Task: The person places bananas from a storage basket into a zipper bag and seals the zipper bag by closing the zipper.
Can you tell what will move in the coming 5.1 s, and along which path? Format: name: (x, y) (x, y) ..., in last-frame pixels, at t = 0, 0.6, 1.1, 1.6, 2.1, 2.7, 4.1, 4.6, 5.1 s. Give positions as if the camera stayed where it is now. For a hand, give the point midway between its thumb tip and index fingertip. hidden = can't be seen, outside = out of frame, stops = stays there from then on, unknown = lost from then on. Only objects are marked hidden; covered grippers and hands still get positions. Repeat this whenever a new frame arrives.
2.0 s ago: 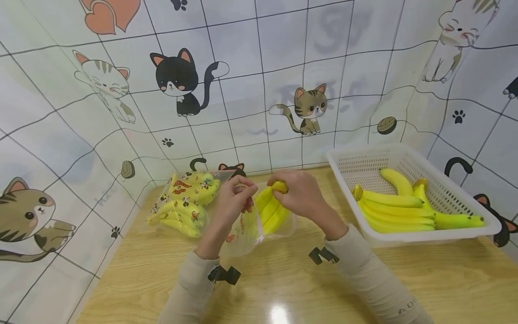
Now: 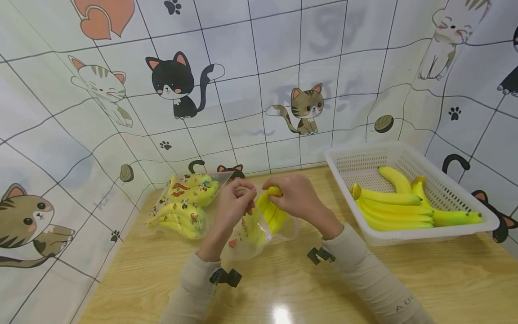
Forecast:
clear zipper bag with red print: (250, 232) (251, 232) (251, 232) (252, 230) (252, 229) (251, 229) (245, 221) (241, 222) (241, 223)
bunch of yellow bananas: (267, 215) (268, 215) (267, 215) (265, 216) (259, 219) (253, 221) (252, 222) (248, 223) (244, 221)
left hand: (259, 190) (258, 191) (258, 190) (256, 189) (256, 188) (256, 185) (231, 175) (233, 181) (234, 184)
right hand: (270, 193) (270, 193) (270, 192) (269, 192) (265, 193) (260, 193) (273, 180) (280, 176) (308, 168)

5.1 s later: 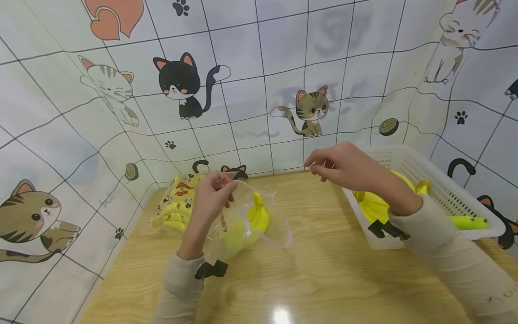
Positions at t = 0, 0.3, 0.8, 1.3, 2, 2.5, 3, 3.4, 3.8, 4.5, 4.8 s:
bunch of yellow bananas: (376, 209) (376, 209) (376, 209) (385, 215) (381, 213) (369, 202) (353, 166) (324, 156) (285, 158) (255, 175) (249, 186)
left hand: (238, 184) (240, 184) (230, 176) (233, 177) (235, 177) stops
right hand: (313, 169) (335, 162) (353, 181) (361, 201) (367, 192) (372, 173) (369, 139) (346, 128) (321, 130) (297, 157) (290, 169)

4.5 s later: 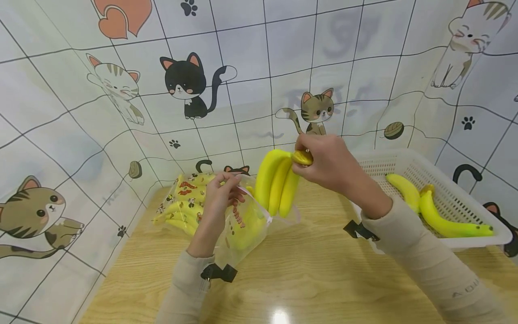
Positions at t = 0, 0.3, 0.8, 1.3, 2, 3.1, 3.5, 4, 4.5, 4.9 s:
bunch of yellow bananas: (277, 182) (271, 191) (268, 199) (263, 207) (259, 216) (255, 223) (254, 226) (253, 228) (255, 231) (254, 236)
left hand: (242, 180) (242, 181) (244, 181) (244, 180) (246, 181) (249, 182) (251, 183) (250, 182) (254, 184) (256, 185)
right hand: (303, 160) (296, 171) (291, 181) (284, 186) (275, 194) (268, 196) (266, 197) (264, 198) (261, 200) (265, 210)

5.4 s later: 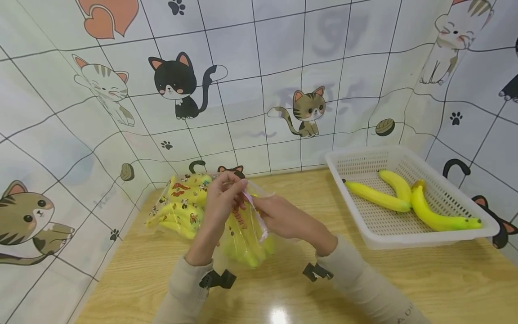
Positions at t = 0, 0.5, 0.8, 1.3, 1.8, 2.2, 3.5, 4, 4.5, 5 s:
bunch of yellow bananas: (247, 238) (248, 227) (250, 228) (245, 231) stops
single yellow banana: (376, 198) (376, 198) (376, 198) (376, 198) (376, 198) (376, 198) (371, 199) (375, 198) (359, 179) (346, 142)
left hand: (246, 184) (229, 175) (228, 176) (225, 178) (229, 179) (232, 179) stops
right hand: (253, 208) (268, 194) (281, 180) (302, 165) (329, 139) (349, 162) (353, 188) (358, 173) (360, 151) (360, 113)

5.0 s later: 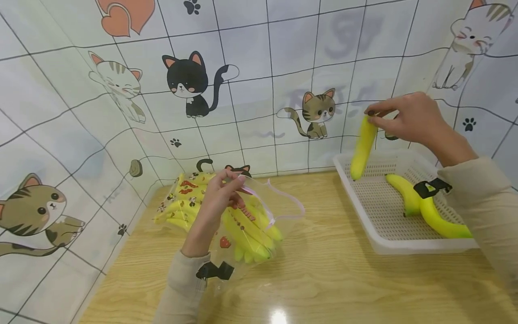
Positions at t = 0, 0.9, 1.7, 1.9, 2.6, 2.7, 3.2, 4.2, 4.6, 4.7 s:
bunch of yellow bananas: (255, 232) (255, 232) (255, 232) (255, 232) (255, 232) (255, 232) (247, 237) (244, 238) stops
single yellow banana: (363, 147) (284, 177) (267, 192) (268, 194) (270, 207) (270, 207) (271, 218) (263, 235) (258, 240) (258, 240)
right hand: (372, 116) (311, 144) (293, 165) (290, 168) (280, 180) (279, 181) (274, 185) (262, 202) (264, 216) (263, 214)

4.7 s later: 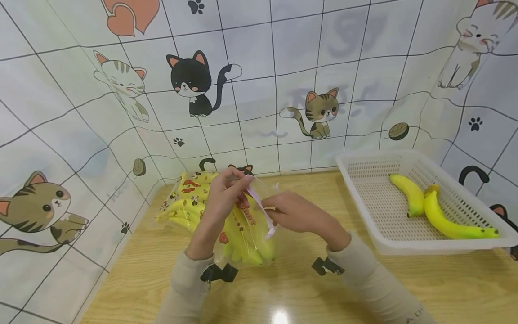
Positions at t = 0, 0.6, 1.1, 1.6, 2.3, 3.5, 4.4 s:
right hand: (266, 214) (267, 212) (267, 214) (269, 215) (269, 217) (269, 219) (311, 175)

